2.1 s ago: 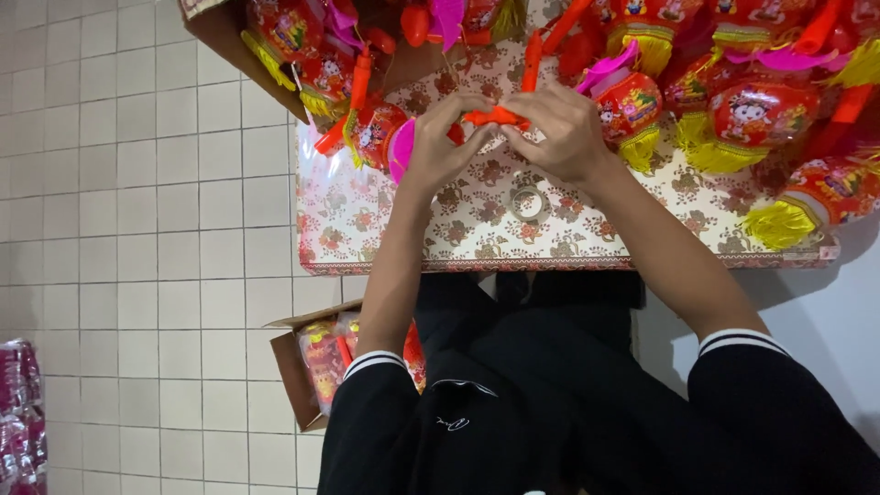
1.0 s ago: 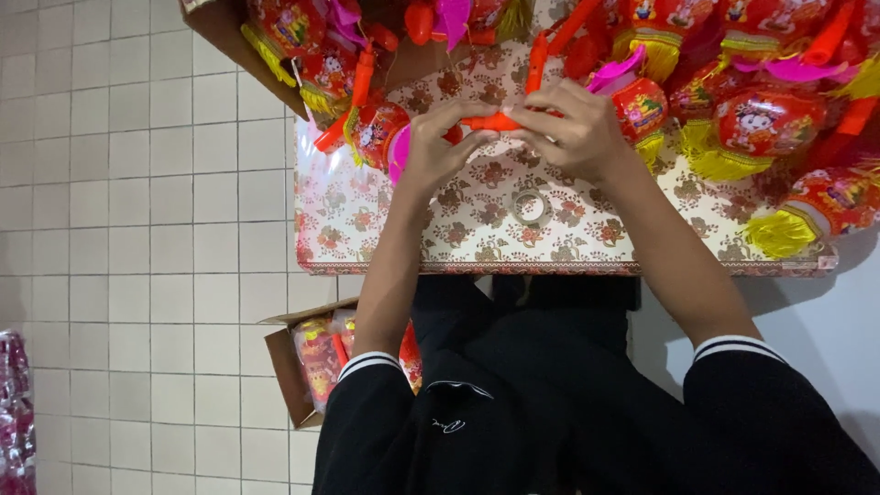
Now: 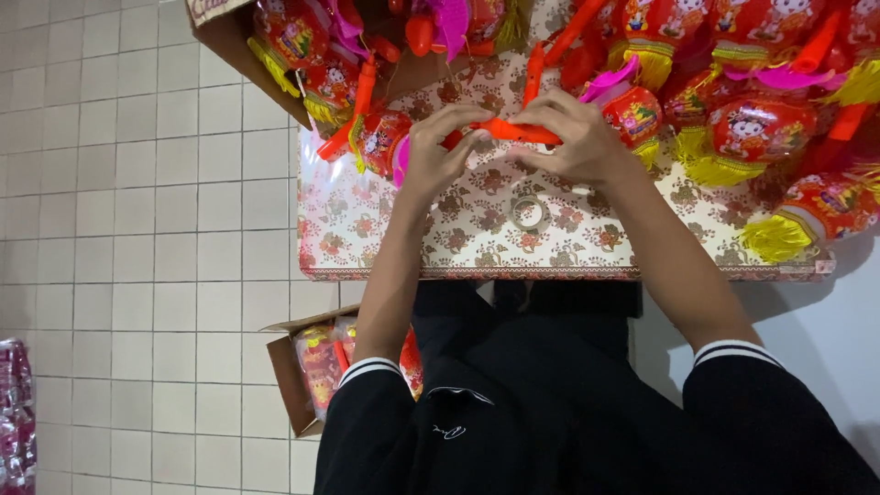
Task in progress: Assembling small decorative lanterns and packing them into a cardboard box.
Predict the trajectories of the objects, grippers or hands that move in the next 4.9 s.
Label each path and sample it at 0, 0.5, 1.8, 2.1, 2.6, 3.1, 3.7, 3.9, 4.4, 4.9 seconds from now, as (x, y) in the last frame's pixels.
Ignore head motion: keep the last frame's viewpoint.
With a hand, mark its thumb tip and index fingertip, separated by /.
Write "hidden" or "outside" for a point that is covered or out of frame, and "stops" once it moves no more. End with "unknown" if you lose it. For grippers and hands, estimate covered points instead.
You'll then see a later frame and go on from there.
small red lantern with pink top and yellow tassel: (385, 142) (387, 141) (388, 142) (389, 142) (391, 142) (391, 141) (395, 141) (399, 142) (398, 142) (430, 133)
red plastic lantern handle tube: (520, 132) (524, 133) (517, 131) (521, 126) (520, 124) (516, 119) (516, 120) (517, 125) (522, 135) (533, 91)
left hand: (489, 132)/(492, 117) (492, 134)/(494, 121) (489, 130)/(494, 118) (489, 127)/(494, 117) (488, 124)/(492, 116) (484, 121)/(487, 114) (486, 120)/(492, 112) (493, 124)/(498, 117) (497, 134)/(503, 128) (419, 106)/(418, 77)
right hand: (506, 148)/(511, 120) (507, 155)/(518, 113) (519, 128)/(514, 109) (513, 137)/(514, 115) (510, 135)/(514, 114) (513, 131)/(521, 112) (521, 124)/(528, 113) (529, 115)/(547, 136) (531, 116)/(555, 152) (547, 88)/(534, 78)

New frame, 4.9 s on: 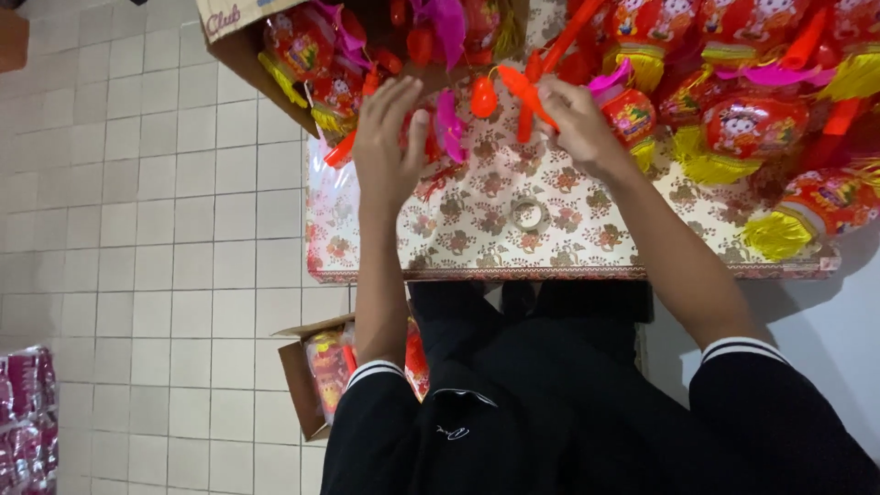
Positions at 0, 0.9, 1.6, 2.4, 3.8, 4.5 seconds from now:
small red lantern with pink top and yellow tassel: (432, 138) (440, 148) (435, 143) (395, 135) (390, 139) (389, 139)
red plastic lantern handle tube: (531, 96) (526, 85) (514, 101) (495, 124) (484, 140) (483, 136)
left hand: (420, 112)/(419, 85) (405, 139)/(418, 121) (400, 133)/(409, 118) (408, 138)/(375, 111) (453, 128)/(473, 112) (461, 126)/(474, 116)
right hand: (543, 92)/(531, 84) (529, 99)/(515, 87) (520, 112)/(506, 103) (503, 129)/(495, 120) (494, 142)/(492, 162) (493, 145)/(494, 153)

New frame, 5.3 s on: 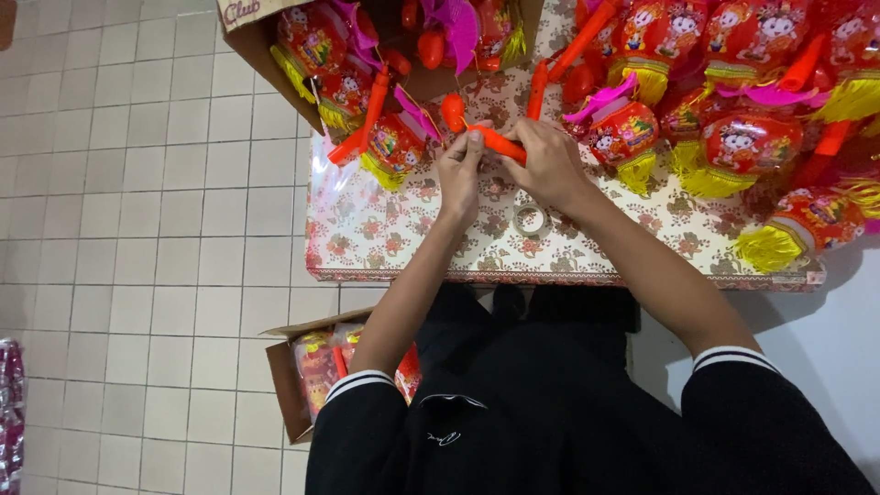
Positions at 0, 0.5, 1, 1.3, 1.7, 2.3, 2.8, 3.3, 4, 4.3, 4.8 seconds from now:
red plastic lantern handle tube: (503, 146) (491, 143) (504, 147) (494, 142) (509, 147) (510, 147) (514, 151) (555, 215) (551, 212) (566, 208) (567, 209)
left hand: (482, 131)/(496, 123) (476, 128)/(494, 120) (480, 131)/(497, 125) (481, 129)/(498, 126) (489, 129)/(498, 120) (487, 126)/(499, 115) (470, 131)/(481, 132) (478, 133)/(490, 142) stops
right hand: (501, 158)/(508, 142) (498, 146)/(493, 145) (493, 171)/(505, 147) (495, 150)/(494, 150) (492, 151)/(497, 130) (495, 148)/(499, 133) (498, 156)/(500, 137) (545, 217)/(532, 208) (545, 223)/(552, 206) (556, 211)/(564, 201) (559, 213)/(567, 205)

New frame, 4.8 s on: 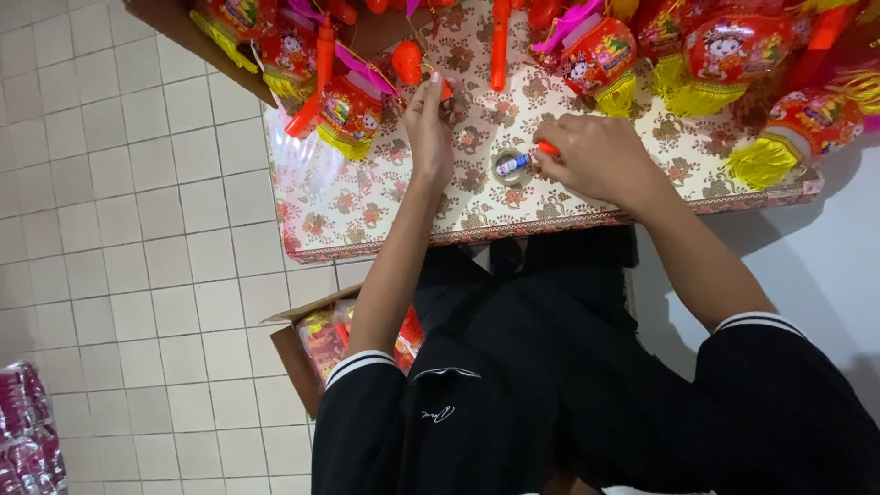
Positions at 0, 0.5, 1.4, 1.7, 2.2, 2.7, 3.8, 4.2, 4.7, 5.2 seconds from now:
red plastic lantern handle tube: (547, 148) (535, 159) (513, 96) (481, 83) (483, 87) (479, 88) (481, 86) (491, 85) (478, 86) (476, 86)
left hand: (438, 79)/(454, 83) (437, 78)/(453, 83) (454, 84)/(471, 81) (455, 84)/(471, 77) (471, 82)/(480, 74) (469, 84)/(484, 82) (454, 82)/(465, 70) stops
right hand: (540, 154)/(547, 145) (544, 175)/(513, 161) (500, 110)/(500, 78) (485, 88)/(476, 77) (487, 90)/(480, 87) (486, 92)/(484, 97) (490, 74)/(486, 86) (485, 89)/(483, 73) (488, 83)/(482, 82) (489, 80)/(483, 92)

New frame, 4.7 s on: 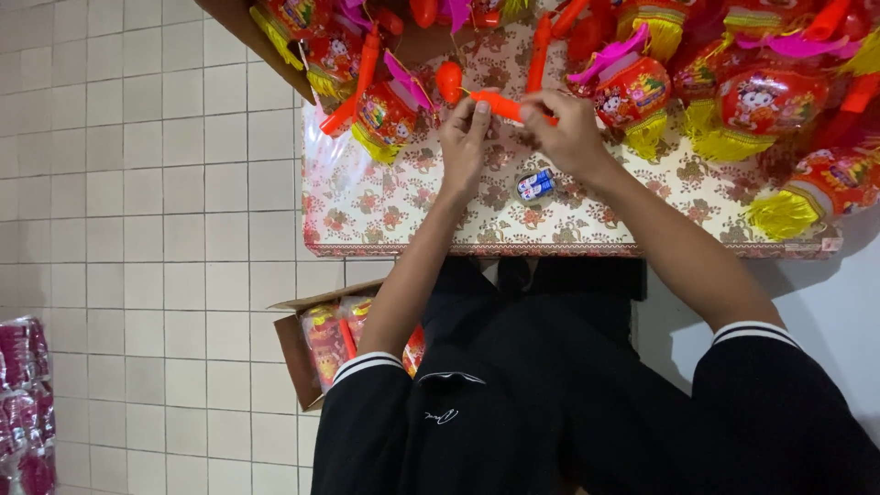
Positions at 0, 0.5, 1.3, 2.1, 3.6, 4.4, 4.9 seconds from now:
small red lantern with pink top and yellow tassel: (388, 114) (387, 113) (391, 112) (405, 102) (460, 75) (471, 75) (478, 79)
left hand: (483, 104)/(497, 95) (487, 105)/(499, 95) (500, 108)/(500, 146) (434, 109)/(386, 77) (438, 89)/(457, 55) (452, 89)/(452, 56) (465, 105)/(452, 67)
right hand: (522, 108)/(516, 105) (523, 104)/(516, 115) (524, 110)/(523, 123) (519, 114)/(522, 86) (512, 132)/(517, 125) (512, 132)/(515, 128) (528, 118)/(530, 117)

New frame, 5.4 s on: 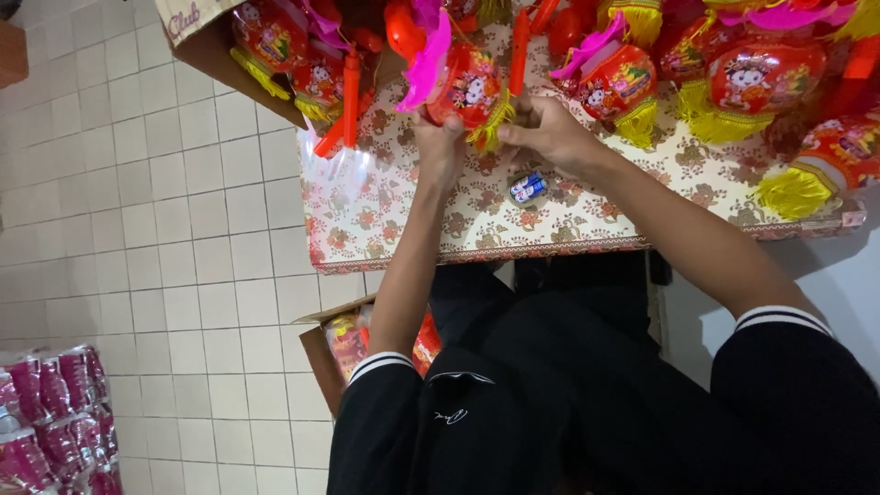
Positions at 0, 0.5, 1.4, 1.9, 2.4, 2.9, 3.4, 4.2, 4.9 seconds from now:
small red lantern with pink top and yellow tassel: (463, 85) (450, 83) (447, 81) (455, 82) (464, 93) (417, 81) (448, 102) (474, 122) (771, 31)
red plastic lantern handle tube: hidden hidden (471, 137) (474, 136) (471, 148) (449, 139) hidden hidden outside
left hand: (453, 123)/(442, 67) (442, 119)/(425, 84) (439, 107)/(416, 80) (447, 118)/(434, 75) (464, 122)/(441, 80) (382, 107)/(406, 71) (414, 112)/(422, 85) (431, 117)/(455, 111) (720, 26)/outside
right hand: (496, 131)/(504, 130) (489, 148)/(491, 121) (491, 161)/(508, 148) (494, 141)/(514, 141) (498, 129)/(503, 81) (493, 155)/(499, 146) (492, 154)/(498, 140) (519, 121)/(509, 61) (849, 47)/outside

